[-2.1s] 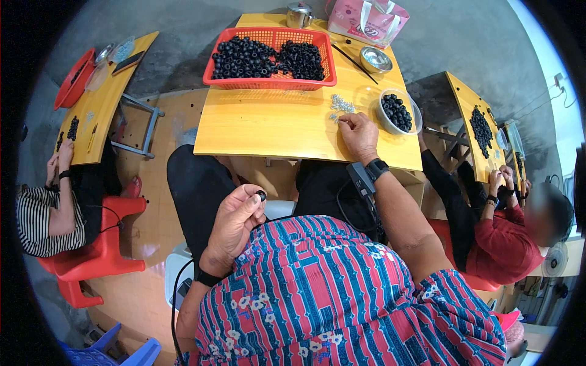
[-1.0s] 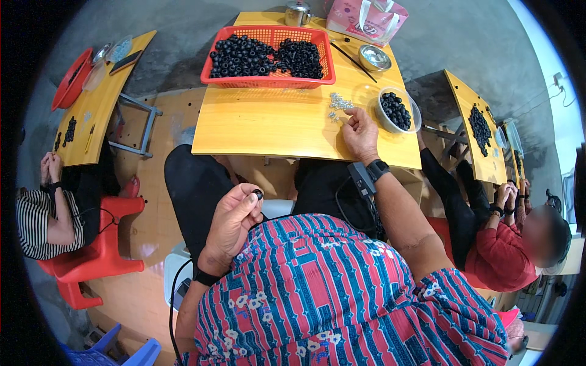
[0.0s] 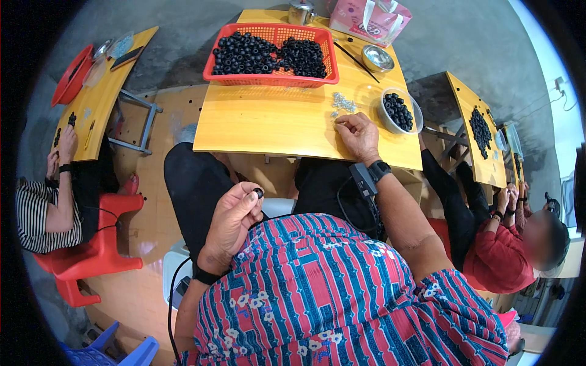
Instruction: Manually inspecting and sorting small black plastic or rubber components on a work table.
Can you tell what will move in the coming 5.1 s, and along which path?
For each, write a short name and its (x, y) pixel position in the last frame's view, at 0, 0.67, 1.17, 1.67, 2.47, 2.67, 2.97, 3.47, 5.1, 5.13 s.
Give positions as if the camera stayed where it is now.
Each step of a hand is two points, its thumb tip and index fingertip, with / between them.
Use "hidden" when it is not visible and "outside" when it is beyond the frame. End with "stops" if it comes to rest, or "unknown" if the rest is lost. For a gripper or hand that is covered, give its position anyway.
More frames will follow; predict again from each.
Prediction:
left hand: (253, 193)/(259, 190) (253, 193)/(258, 190) (255, 193)/(259, 190) (255, 187)/(261, 186) (266, 193)/(264, 186) (269, 196)/(267, 189) (266, 190)/(268, 182) (259, 202)/(261, 194) (259, 198)/(261, 190) (259, 197)/(261, 189)
right hand: (339, 126)/(339, 123) (338, 126)/(338, 124) (338, 129)/(339, 126) (334, 127)/(333, 124) (271, 185)/(262, 170) (270, 188)/(262, 173) (267, 182)/(260, 175) (261, 170)/(257, 174) (280, 125)/(273, 114) (281, 134)/(273, 122)

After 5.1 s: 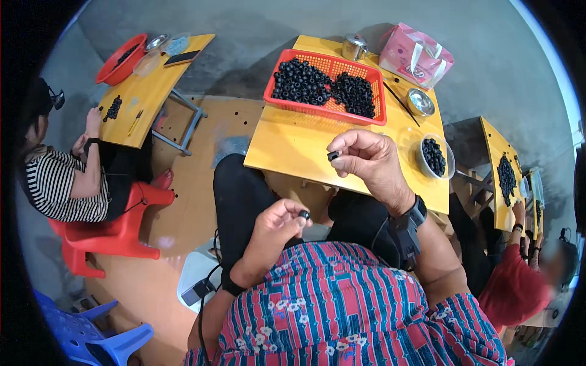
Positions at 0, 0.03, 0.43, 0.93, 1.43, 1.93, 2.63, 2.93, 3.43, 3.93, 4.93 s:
black round plastic cap: (304, 215) (305, 214) (309, 210) (310, 210) (307, 206) (308, 207) (311, 210) (311, 210) (312, 212) (309, 208) (308, 204)
small black plastic insert: (333, 156) (334, 161) (332, 199) (316, 205) (324, 195) (321, 205) (320, 210) (318, 210) (318, 212) (315, 208) (313, 203)
right hand: (337, 159)/(332, 148) (337, 168)/(332, 156) (339, 204)/(334, 195) (320, 210)/(312, 203) (330, 198)/(319, 191) (331, 202)/(321, 196) (327, 207)/(321, 202) (326, 209)/(321, 202) (324, 211)/(320, 206) (320, 207)/(314, 204) (320, 202)/(315, 196)

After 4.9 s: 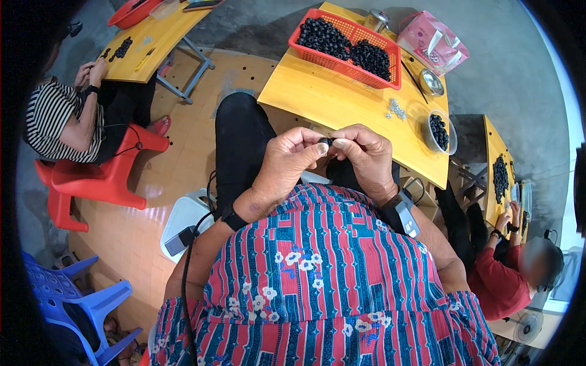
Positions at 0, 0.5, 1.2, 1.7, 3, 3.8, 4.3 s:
right hand: (337, 142)/(332, 136) (336, 145)/(333, 140) (340, 147)/(337, 142) (339, 146)/(335, 138) (335, 146)/(331, 141) (336, 146)/(328, 141) (342, 144)/(326, 154)

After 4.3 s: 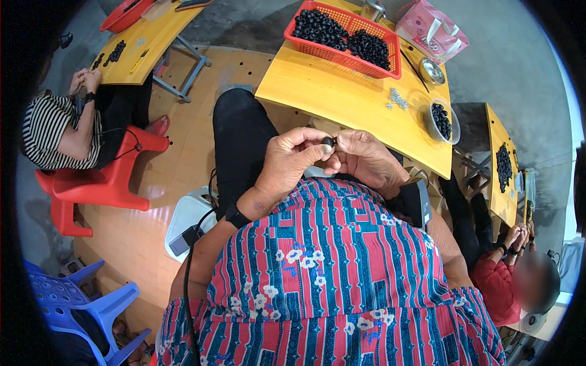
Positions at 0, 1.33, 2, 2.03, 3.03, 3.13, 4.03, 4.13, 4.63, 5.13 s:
black round plastic cap: (328, 142) (320, 143) (322, 141) (321, 141) (330, 142) (330, 142) (329, 147) (329, 143) (345, 105) (356, 104)
left hand: (326, 147)/(328, 137) (330, 148)/(331, 129) (328, 147)/(331, 130) (328, 146)/(331, 129) (327, 150)/(331, 136) (328, 149)/(333, 139) (325, 150)/(327, 150) (325, 147)/(328, 148) (256, 83)/(262, 80) (170, 66)/(161, 61)
right hand: (343, 137)/(327, 147) (323, 146)/(316, 148) (325, 146)/(317, 144) (326, 144)/(317, 143) (342, 134)/(331, 149) (342, 134)/(331, 151) (333, 150)/(327, 141) (332, 146)/(326, 139) (340, 113)/(339, 105) (355, 107)/(351, 105)

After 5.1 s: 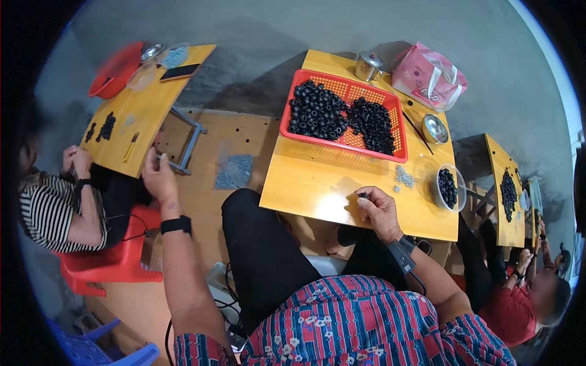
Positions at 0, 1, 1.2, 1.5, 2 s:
left hand: (165, 154)/(155, 148) (148, 163)/(135, 153) (141, 161)/(127, 150) (143, 161)/(131, 150) (142, 166)/(136, 159)

